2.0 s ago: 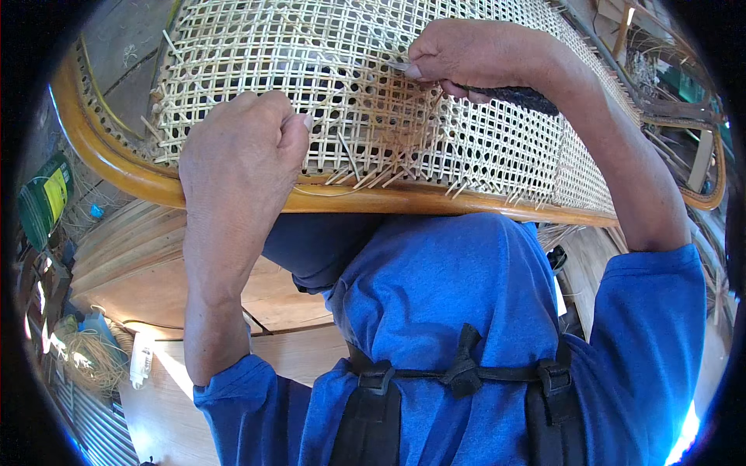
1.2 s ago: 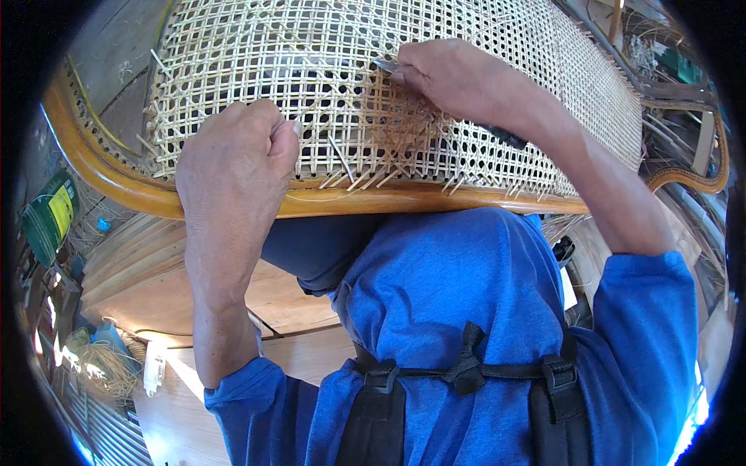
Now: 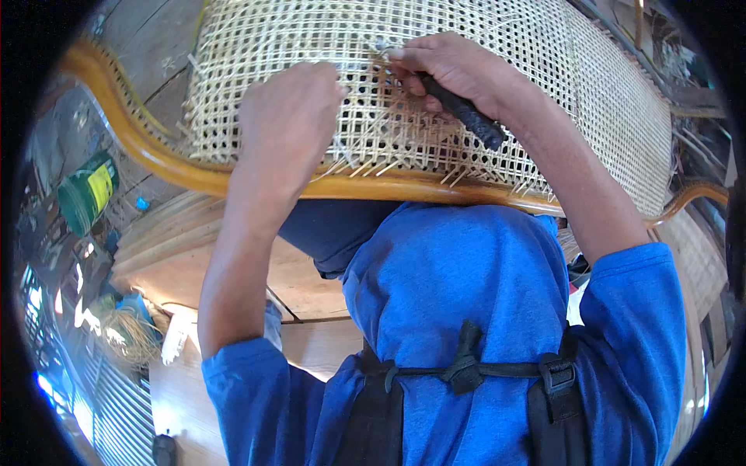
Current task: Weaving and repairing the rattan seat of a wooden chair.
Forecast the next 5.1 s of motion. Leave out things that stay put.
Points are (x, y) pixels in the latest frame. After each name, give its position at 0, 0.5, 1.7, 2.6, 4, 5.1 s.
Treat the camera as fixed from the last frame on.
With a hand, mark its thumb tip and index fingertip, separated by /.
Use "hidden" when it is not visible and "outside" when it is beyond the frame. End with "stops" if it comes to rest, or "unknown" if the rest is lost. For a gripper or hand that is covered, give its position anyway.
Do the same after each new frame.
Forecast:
knife with black wrapped handle: (441, 93) (357, 50) (353, 51) (468, 7) (464, 63) (416, 53)
thin rattan strand: (378, 63) (340, 66) (338, 68) (434, 42) (396, 57) (391, 64)
left hand: (341, 91)/(318, 94) (305, 119)/(296, 114) (256, 119)/(254, 107) (209, 138)/(197, 111) (369, 66)/(356, 71) (369, 63)/(353, 68)
right hand: (390, 58)/(406, 87) (362, 62)/(366, 50) (368, 68)/(381, 58) (460, 11)/(473, 17) (436, 60)/(447, 62) (411, 60)/(428, 61)

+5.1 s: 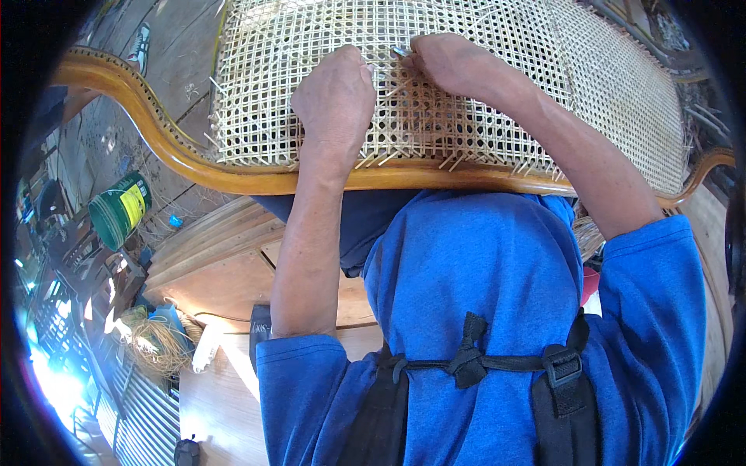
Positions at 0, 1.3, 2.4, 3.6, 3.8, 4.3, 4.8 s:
knife with black wrapped handle: (411, 54) (403, 36) (408, 37) (450, 31) (463, 39) (446, 40) (422, 25)
thin rattan strand: (389, 65) (377, 57) (372, 59) (420, 51) (443, 61) (427, 62) (401, 46)
left hand: (368, 66)/(355, 73) (363, 65)/(358, 68) (354, 73)/(343, 80) (386, 63)/(378, 58) (386, 58)/(380, 55) (372, 61)/(370, 57) (357, 83)/(346, 65)
right hand: (407, 60)/(425, 59) (395, 47)/(394, 40) (398, 55)/(389, 50) (445, 36)/(436, 37) (452, 46)/(448, 44) (444, 49)/(440, 46) (418, 29)/(416, 27)

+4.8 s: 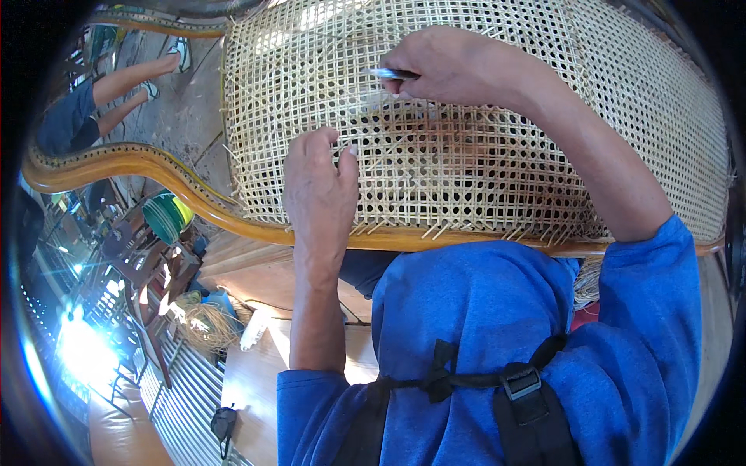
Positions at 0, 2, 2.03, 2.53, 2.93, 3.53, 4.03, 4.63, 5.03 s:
knife with black wrapped handle: (406, 75) (420, 101) (419, 102) (429, 59) (293, 320) (300, 268) (299, 174) (326, 145) (303, 141)
thin rattan strand: (382, 107) (382, 126) (381, 126) (335, 156) (335, 156) (335, 156) (340, 135) (359, 132) (370, 129)
left hand: (347, 149)/(334, 133) (345, 163)/(340, 179) (345, 163)/(340, 179) (291, 225)/(292, 239) (342, 292)/(333, 268) (305, 266)/(311, 251) (293, 180)/(290, 182) (312, 154)/(304, 155) (323, 142)/(322, 140)
right hand: (398, 83)/(401, 76) (428, 105)/(446, 104) (428, 109)/(442, 104) (438, 107)/(440, 92) (288, 316)/(274, 301) (356, 131)/(349, 117) (348, 120)/(356, 117) (386, 129)/(394, 131) (386, 123)/(385, 118)

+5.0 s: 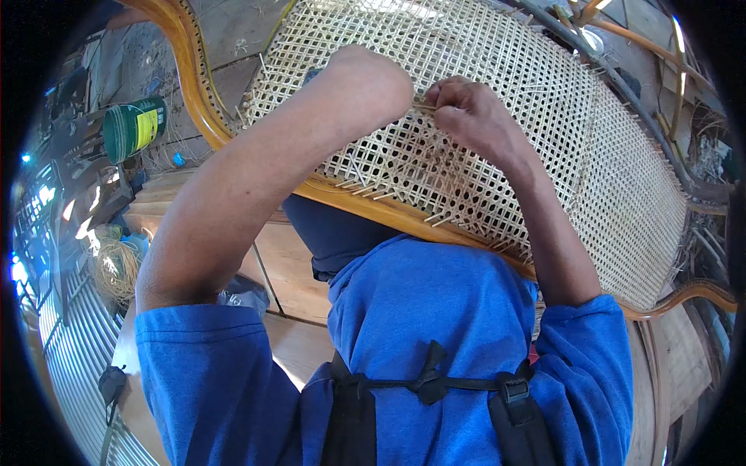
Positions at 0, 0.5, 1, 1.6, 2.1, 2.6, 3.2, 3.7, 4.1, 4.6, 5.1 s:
knife with black wrapped handle: (350, 89) (370, 100) (388, 111) (358, 105) (355, 105) (351, 104) (298, 125) (333, 104) (277, 87) (272, 107) (258, 116)
thin rattan strand: (424, 107) (407, 114) (405, 112) (381, 110) (399, 114) (382, 115) (401, 102) (367, 111) (379, 123) (380, 120) (362, 118)
left hand: (371, 99)/(365, 98) (371, 111)/(354, 110) (376, 106)/(364, 107) (343, 106)/(326, 105) (355, 105)/(350, 104) (356, 106)/(330, 100) (296, 132)/(279, 138) (316, 104)/(305, 106) (340, 106)/(340, 102) (348, 116)/(341, 111) (346, 113)/(327, 106)
right hand: (438, 110)/(430, 107) (421, 112)/(430, 117) (417, 114)/(430, 121) (389, 114)/(399, 118) (409, 122)/(412, 124) (399, 111)/(402, 100) (416, 95)/(419, 87) (379, 105)/(381, 102) (393, 116)/(400, 118) (399, 116)/(405, 118) (374, 114)/(372, 102)

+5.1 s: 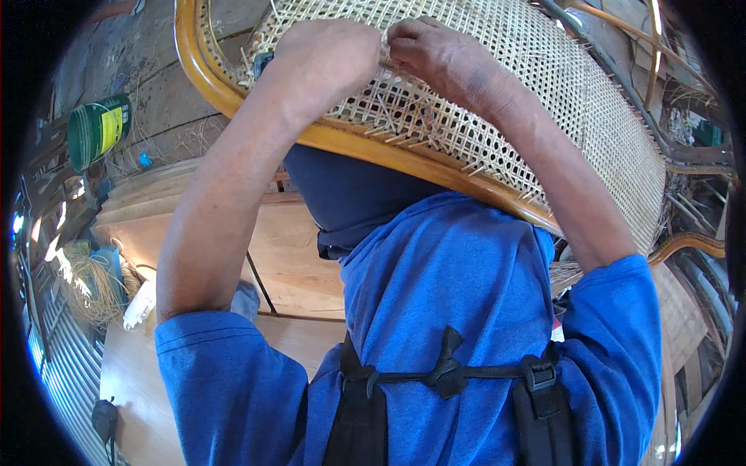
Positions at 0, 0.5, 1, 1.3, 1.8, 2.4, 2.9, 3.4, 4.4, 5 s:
knife with black wrapped handle: (263, 63) (303, 85) (255, 51) (277, 49) (330, 76) (352, 73) (347, 74) (342, 75) (263, 51) (230, 62)
thin rattan strand: (389, 65) (385, 67) (391, 83) (392, 87) (326, 117) (328, 124) (329, 124) (329, 120) (336, 126) (329, 121)
left hand: (369, 61)/(344, 56) (314, 79)/(287, 82) (347, 55)/(335, 54) (362, 67)/(351, 62) (317, 73)/(291, 72) (322, 61)/(311, 63) (347, 69)/(340, 65) (325, 70)/(302, 69) (344, 71)/(338, 69) (324, 74)/(307, 70)
right hand: (397, 65)/(393, 54) (391, 57)/(390, 50) (402, 63)/(407, 69) (408, 73)/(413, 81) (382, 71)/(375, 52) (382, 70)/(386, 68) (391, 73)/(393, 75) (372, 69)/(366, 61) (370, 82)/(375, 81) (358, 81)/(361, 72)

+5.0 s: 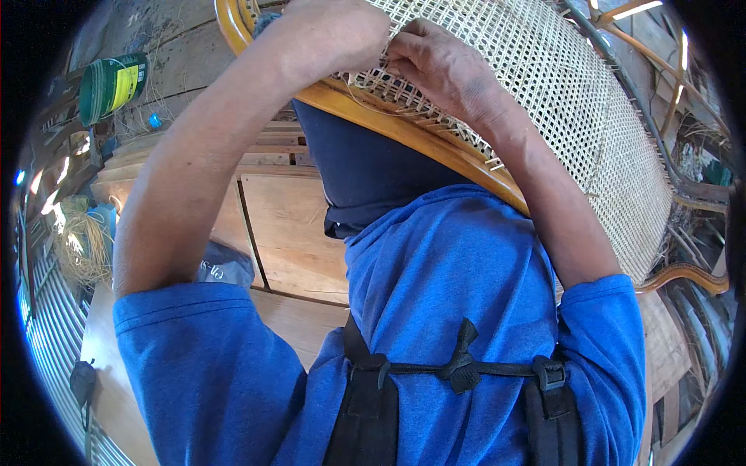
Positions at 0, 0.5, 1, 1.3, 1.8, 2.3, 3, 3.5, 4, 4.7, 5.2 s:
knife with black wrapped handle: (267, 23) (346, 64) (243, 25) hidden hidden hidden (340, 73) (310, 67) (323, 74) (333, 76) (340, 78)
left hand: (360, 50)/(343, 43) (332, 53)/(307, 55) (331, 45)/(320, 42) (356, 45)/(349, 46) (347, 59)/(337, 57) (354, 63)/(327, 63) (332, 68)/(292, 75) (301, 67)/(269, 75) (304, 77)/(288, 85) (322, 71)/(310, 69) (322, 74)/(303, 71)
right hand: (393, 63)/(396, 55) (373, 53)/(370, 48) (382, 67)/(389, 69) (390, 70)/(396, 73) (388, 69)/(396, 75) (386, 66)/(382, 62) (371, 67)/(367, 62) (358, 66)/(349, 65) (363, 73)/(366, 73) (384, 64)/(384, 61) (368, 74)/(362, 73)

